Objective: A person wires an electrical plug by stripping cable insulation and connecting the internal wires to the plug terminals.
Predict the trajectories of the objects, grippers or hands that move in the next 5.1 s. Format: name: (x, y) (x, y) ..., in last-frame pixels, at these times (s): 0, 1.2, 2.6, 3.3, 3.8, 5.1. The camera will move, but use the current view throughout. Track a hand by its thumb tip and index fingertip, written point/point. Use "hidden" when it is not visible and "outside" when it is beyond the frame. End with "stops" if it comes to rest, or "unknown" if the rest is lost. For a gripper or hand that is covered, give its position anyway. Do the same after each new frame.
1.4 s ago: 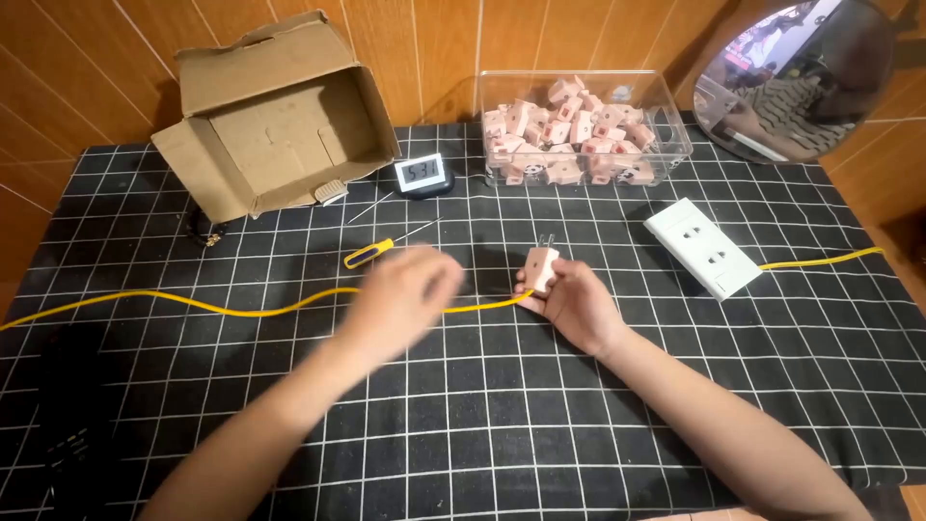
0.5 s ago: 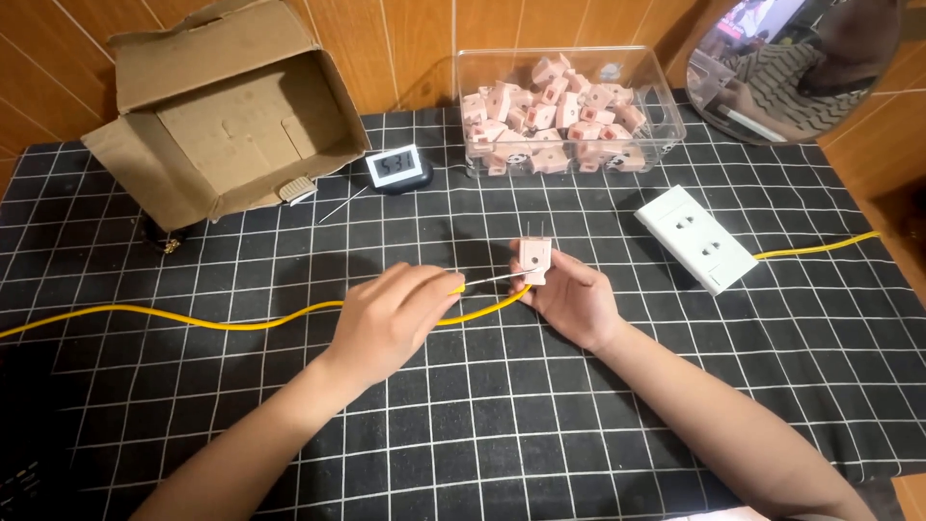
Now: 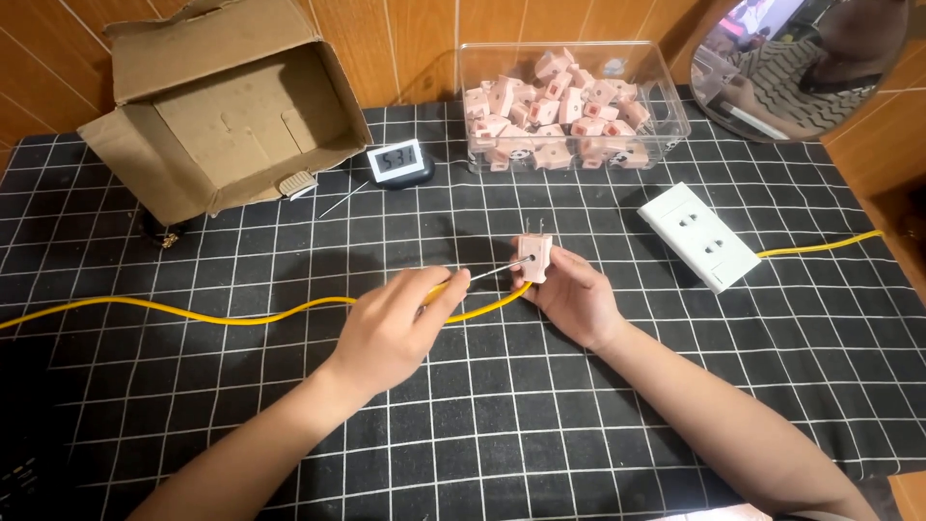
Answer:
yellow cable with stripped end: (268, 318) (267, 319) (254, 313) (258, 313) (254, 311) (248, 310)
pink plug body half: (535, 256) (552, 246) (537, 259) stops
left hand: (444, 293)/(467, 280) (456, 281)/(461, 254) (432, 266)/(441, 271) (437, 275)/(440, 257) (454, 289)/(449, 248) (436, 276)/(450, 269)
right hand: (552, 248)/(514, 243) (548, 252)/(540, 232) (531, 266)/(525, 246) stops

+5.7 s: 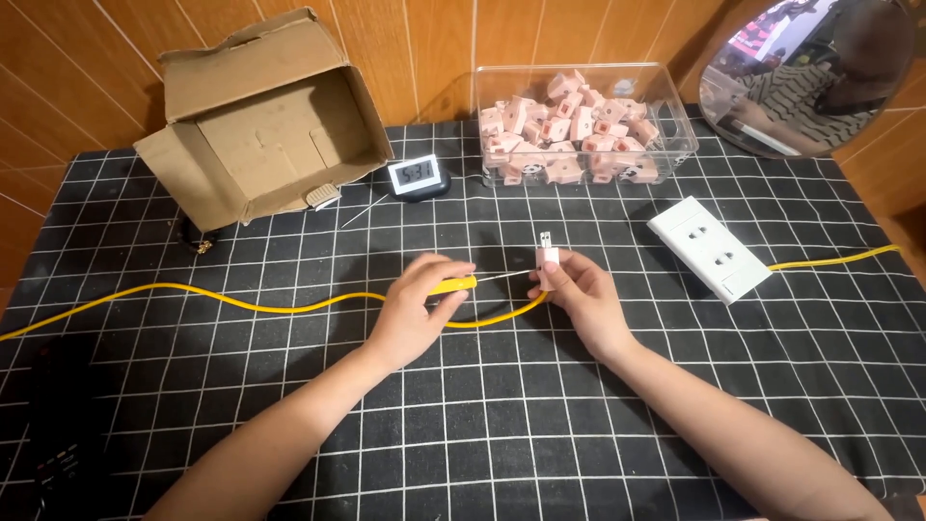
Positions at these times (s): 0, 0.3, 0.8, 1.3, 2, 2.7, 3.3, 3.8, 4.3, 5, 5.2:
yellow-handled screwdriver: (473, 281) (472, 279) (470, 279) (472, 282) (482, 289) (491, 329) (487, 319) (482, 320) (485, 329) (492, 353) (495, 339)
yellow cable with stripped end: (275, 310) (275, 310) (275, 308) (280, 309) (281, 306) (279, 303) (285, 305) (285, 305) (285, 305) (295, 312) (295, 314)
pink plug body half: (551, 260) (549, 260) (548, 262) (556, 264) (556, 259) (558, 261) (592, 235) stops
pink plug cover half: (541, 260) (539, 260) (538, 262) (548, 265) (546, 262) (556, 220) stops
metal plug prong: hidden hidden hidden hidden hidden (559, 236) (535, 217) (535, 217) (535, 217) (554, 259) (555, 259)
metal plug prong: hidden hidden hidden hidden hidden (543, 237) (525, 218) (525, 218) (525, 218) (540, 249) (540, 249)
left hand: (463, 291)/(473, 265) (463, 291)/(472, 267) (462, 283)/(467, 266) (461, 282)/(466, 277) (475, 295)/(481, 285) (473, 326)/(481, 311) (470, 319)/(477, 302) (470, 313)/(476, 300) (475, 322)/(479, 307) (486, 338)/(488, 326) (500, 351)/(499, 309)
right hand: (547, 263)/(537, 254) (545, 265)/(536, 255) (545, 265)/(533, 257) (552, 257)/(538, 256) (550, 251)/(537, 247) (556, 255)/(539, 246) (567, 354)/(558, 337) (560, 407)/(555, 402) (548, 275)/(538, 253) (556, 260)/(549, 257) (559, 261)/(553, 256)

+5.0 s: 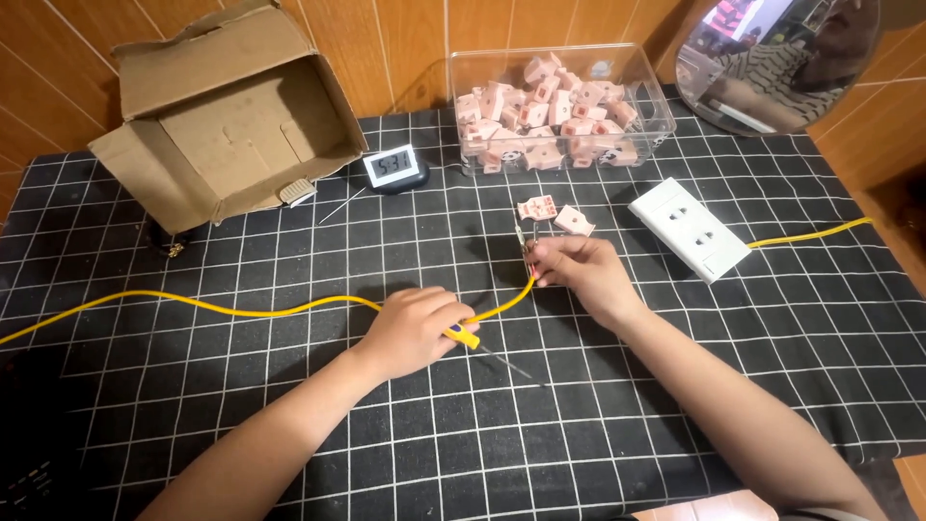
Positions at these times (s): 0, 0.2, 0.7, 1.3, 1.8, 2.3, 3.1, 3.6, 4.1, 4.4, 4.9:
yellow-handled screwdriver: (477, 344) (480, 331) (457, 281) (458, 283) (456, 285) (456, 278) (480, 341) (482, 324) (459, 284) (461, 279) (464, 289)
metal plug prong: (535, 247) (537, 247) (535, 254) (534, 255) (534, 255) (535, 255) (543, 259) (508, 263) stops
metal plug prong: (521, 237) (521, 237) (520, 238) (522, 239) (522, 237) (523, 238) (529, 243) (537, 255) (537, 254) (535, 257) (531, 263)
left hand: (470, 330)/(472, 318) (485, 342)/(482, 301) (453, 292)/(461, 271) (452, 293)/(461, 275) (440, 280)/(450, 276) (445, 279)/(452, 267) (464, 336)/(472, 320) (483, 340)/(481, 302) (452, 291)/(461, 275) (448, 291)/(462, 270) (458, 298)/(461, 279)

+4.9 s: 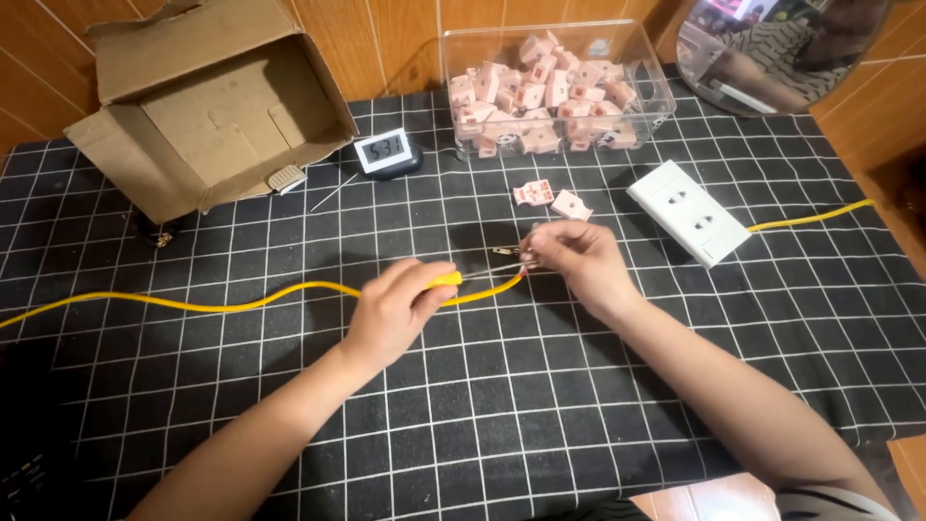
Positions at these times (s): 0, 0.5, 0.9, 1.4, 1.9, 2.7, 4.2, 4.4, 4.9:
yellow-handled screwdriver: (460, 278) (452, 268) (452, 267) (451, 272) (451, 266) (465, 311) (477, 320) (480, 314) (478, 331)
yellow cable with stripped end: (260, 302) (267, 303) (267, 303) (255, 304) (247, 304) (246, 300) (161, 252) stops
metal plug prong: (528, 250) (532, 245) (532, 244) (530, 245) (529, 246) (542, 250) (491, 290) (487, 294) (484, 287)
left hand: (454, 287)/(456, 268) (447, 278)/(449, 261) (442, 274)/(451, 258) (436, 272)/(447, 264) (442, 276)/(449, 255) (446, 311)/(454, 293) (477, 311)/(485, 293) (481, 307)/(485, 288) (492, 312)/(495, 291)
right hand: (526, 239)/(524, 235) (536, 239)/(530, 239) (535, 244)/(534, 239) (531, 241)/(528, 235) (530, 240)/(528, 235) (551, 228)/(540, 233) (562, 225)/(570, 202) (563, 217)/(571, 196) (563, 205)/(580, 185)

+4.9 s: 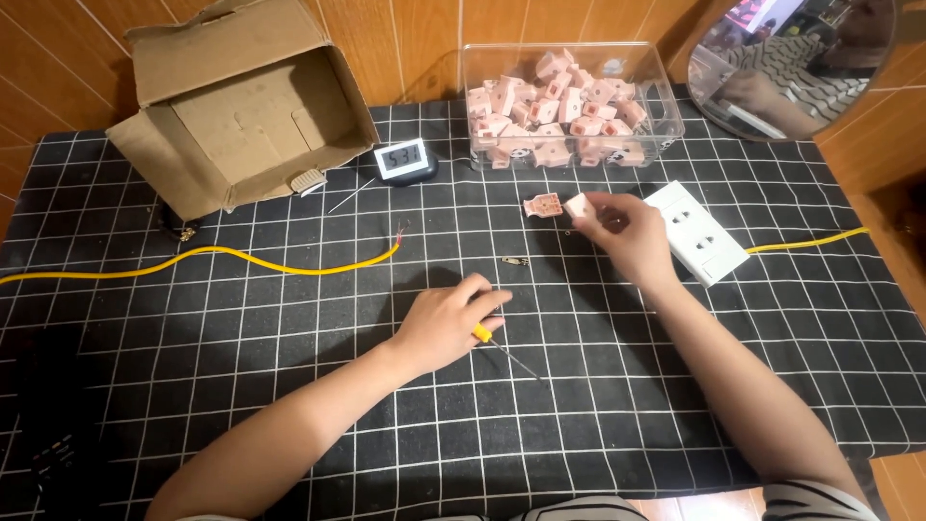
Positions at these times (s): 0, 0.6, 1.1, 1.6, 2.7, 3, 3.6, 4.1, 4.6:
yellow-handled screwdriver: (488, 337) (462, 313) (453, 312) (461, 314) (477, 258) (481, 276) stops
pink plug body half: (580, 208) (530, 257) (514, 298) (511, 305) (547, 252) (545, 254) (541, 256) (537, 266) (534, 267)
metal plug prong: (495, 296) (493, 288) (496, 296) (495, 303) (540, 238) (535, 238) (532, 237) (527, 247) (524, 249)
left hand: (502, 320)/(505, 300) (479, 295)/(481, 289) (487, 296)/(495, 290) (488, 297)/(494, 290) (467, 278)/(473, 253) (475, 288)/(477, 271) (473, 287)/(473, 275) (482, 295)/(479, 266) (480, 297)/(486, 272)
right hand: (574, 221)/(591, 201) (523, 259)/(512, 269) (497, 311)/(493, 314) (494, 311)/(501, 327) (541, 251)/(527, 255) (538, 257)/(528, 255) (536, 259)/(526, 258) (528, 265)/(524, 270) (525, 268)/(523, 274)

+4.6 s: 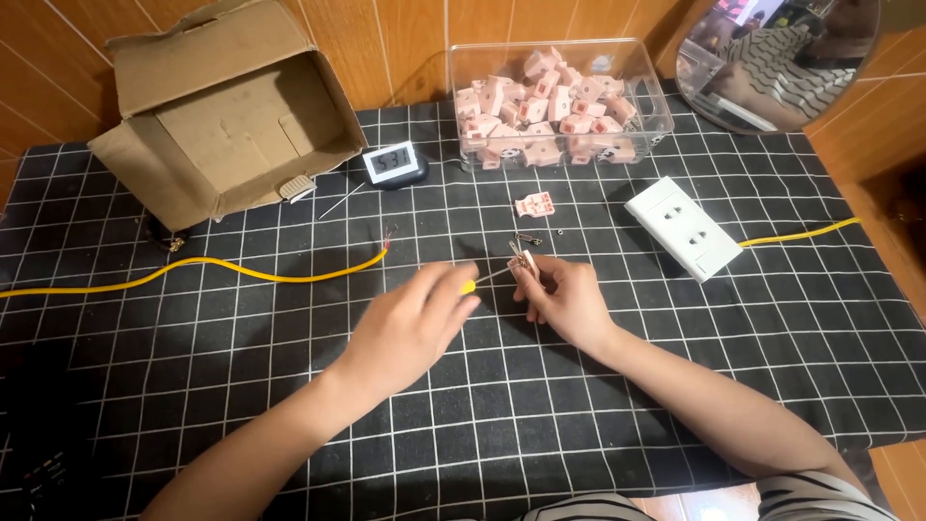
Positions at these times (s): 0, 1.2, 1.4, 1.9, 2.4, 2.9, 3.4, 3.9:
yellow-handled screwdriver: (472, 285) (474, 271) (475, 266) (463, 287) (486, 313) (490, 339) (482, 323) (487, 327)
pink plug body half: (525, 268) (541, 245) (565, 228) (554, 238) (525, 276) (522, 279) (511, 299) (508, 310)
metal plug prong: (531, 240) (531, 240) (531, 240) (524, 241) (510, 275) (495, 312) stops
metal plug prong: (515, 250) (537, 226) (567, 205) (544, 227) (519, 249) (513, 254) (494, 281) (486, 292)
left hand: (470, 301)/(475, 275) (466, 282)/(474, 263) (473, 284)/(468, 267) (480, 290)/(473, 286) (468, 310)/(492, 284) (474, 321)/(490, 314) (468, 307)/(481, 298) (469, 312)/(481, 303)
right hand: (516, 269)/(515, 275) (535, 243)/(538, 281) (563, 215)/(545, 230) (550, 225)/(537, 236) (521, 263)/(506, 289) (517, 267)/(503, 295) (504, 294)/(510, 324) (501, 312)/(516, 335)

